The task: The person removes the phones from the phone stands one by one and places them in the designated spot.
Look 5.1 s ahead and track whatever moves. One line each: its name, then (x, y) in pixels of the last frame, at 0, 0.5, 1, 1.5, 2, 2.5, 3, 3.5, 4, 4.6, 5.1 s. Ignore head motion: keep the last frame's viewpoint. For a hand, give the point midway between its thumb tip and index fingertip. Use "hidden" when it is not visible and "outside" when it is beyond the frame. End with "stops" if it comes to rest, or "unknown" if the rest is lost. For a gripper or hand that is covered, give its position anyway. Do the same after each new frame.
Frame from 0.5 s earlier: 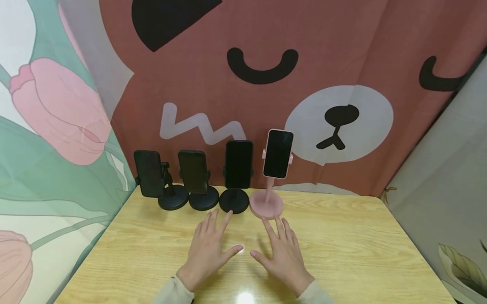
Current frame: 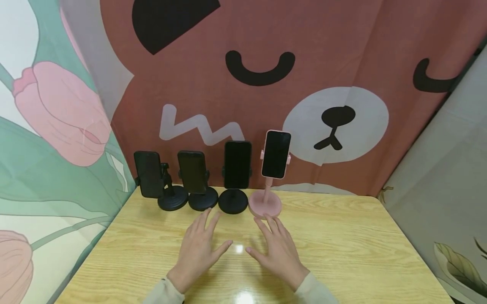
left hand: (228, 227) (221, 223) (210, 220) (200, 216) (189, 211) (178, 206) (169, 204) (162, 200) (152, 197) (141, 188) (135, 185)
right hand: (253, 233) (248, 231) (243, 230) (237, 226) (231, 223) (224, 220) (216, 218) (204, 216) (197, 212) (191, 204) (183, 201)

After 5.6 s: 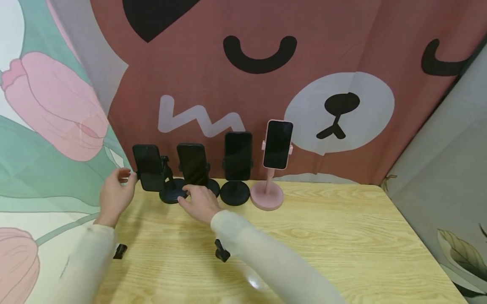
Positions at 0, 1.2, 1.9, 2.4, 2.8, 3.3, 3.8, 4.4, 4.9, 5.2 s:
black smartphone: (149, 168) (150, 169) (152, 170) (153, 170) (152, 168) (153, 170) (167, 172) (183, 174) (201, 177) (211, 180)
black phone stand with round base: (170, 182) (167, 187) (166, 192) (162, 198) (164, 198) (167, 202) (179, 209) (191, 213) (206, 216) (214, 218)
left hand: (132, 171) (140, 172) (141, 174) (140, 173) (138, 174) (138, 175) (153, 177) (168, 179) (186, 182) (196, 184)
right hand: (180, 193) (167, 176) (170, 177) (171, 177) (173, 173) (175, 174) (189, 179) (204, 181) (222, 186) (232, 188)

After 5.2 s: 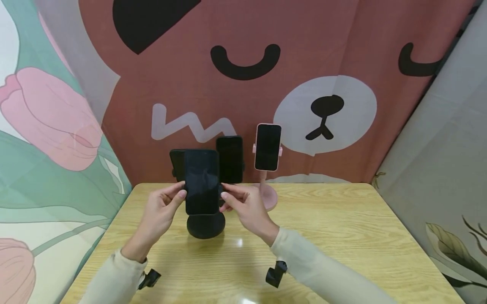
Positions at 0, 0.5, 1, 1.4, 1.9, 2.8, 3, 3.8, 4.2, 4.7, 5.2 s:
black smartphone: (202, 182) (214, 184) (224, 188) (232, 193) (246, 198) (258, 207) stops
black phone stand with round base: (205, 219) (215, 221) (224, 223) (231, 227) (241, 231) (252, 236) stops
left hand: (188, 187) (200, 189) (211, 193) (219, 199) (233, 204) (246, 212) (245, 214) stops
right hand: (223, 189) (235, 192) (244, 196) (252, 202) (265, 206) (277, 214) (276, 215) (277, 215) (278, 213) (285, 207) (285, 202)

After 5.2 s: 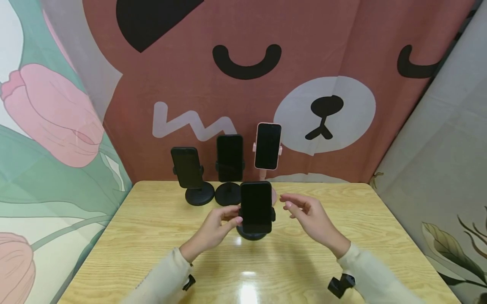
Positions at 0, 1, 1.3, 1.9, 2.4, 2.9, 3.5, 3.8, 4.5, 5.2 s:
right hand: (284, 200) (269, 187) (260, 188) (249, 185) (245, 187) stops

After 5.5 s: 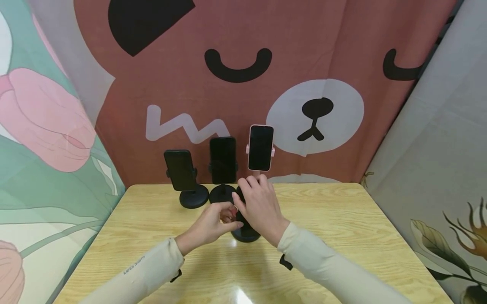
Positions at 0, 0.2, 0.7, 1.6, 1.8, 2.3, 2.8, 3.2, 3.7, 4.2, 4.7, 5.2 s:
black smartphone: (250, 211) (250, 211) (249, 211) (252, 212) (252, 212) (253, 214) (253, 214) (254, 215) (254, 216) (255, 220) (258, 223) (270, 229)
black phone stand with round base: (246, 236) (245, 236) (245, 236) (246, 237) (246, 236) (241, 233) (239, 232) (239, 231) (239, 231) (239, 231) (241, 228) (248, 220)
right hand: (238, 192) (238, 192) (238, 192) (241, 193) (241, 194) (241, 198) (242, 200) (242, 201) (242, 204) (242, 206) (245, 207) (256, 212)

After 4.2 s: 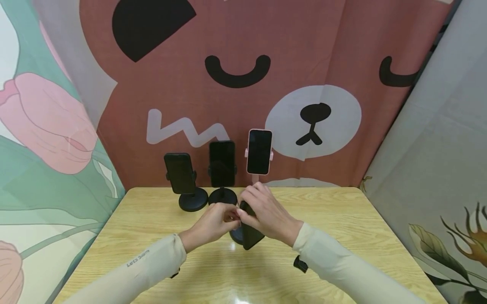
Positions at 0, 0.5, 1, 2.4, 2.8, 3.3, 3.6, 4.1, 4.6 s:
black smartphone: (253, 222) (256, 226) (267, 232) (304, 233) (309, 233) (311, 232) (313, 232) (316, 232) (319, 230)
black phone stand with round base: (237, 233) (239, 231) (246, 222) (249, 222) (250, 222) (251, 222) (249, 219) (244, 220) (233, 217)
left hand: (244, 221) (246, 221) (247, 222) (249, 219) (250, 217) (248, 216) (245, 212) (240, 209) (227, 207)
right hand: (240, 209) (243, 209) (254, 214) (294, 215) (298, 215) (299, 213) (301, 213) (303, 212) (306, 210)

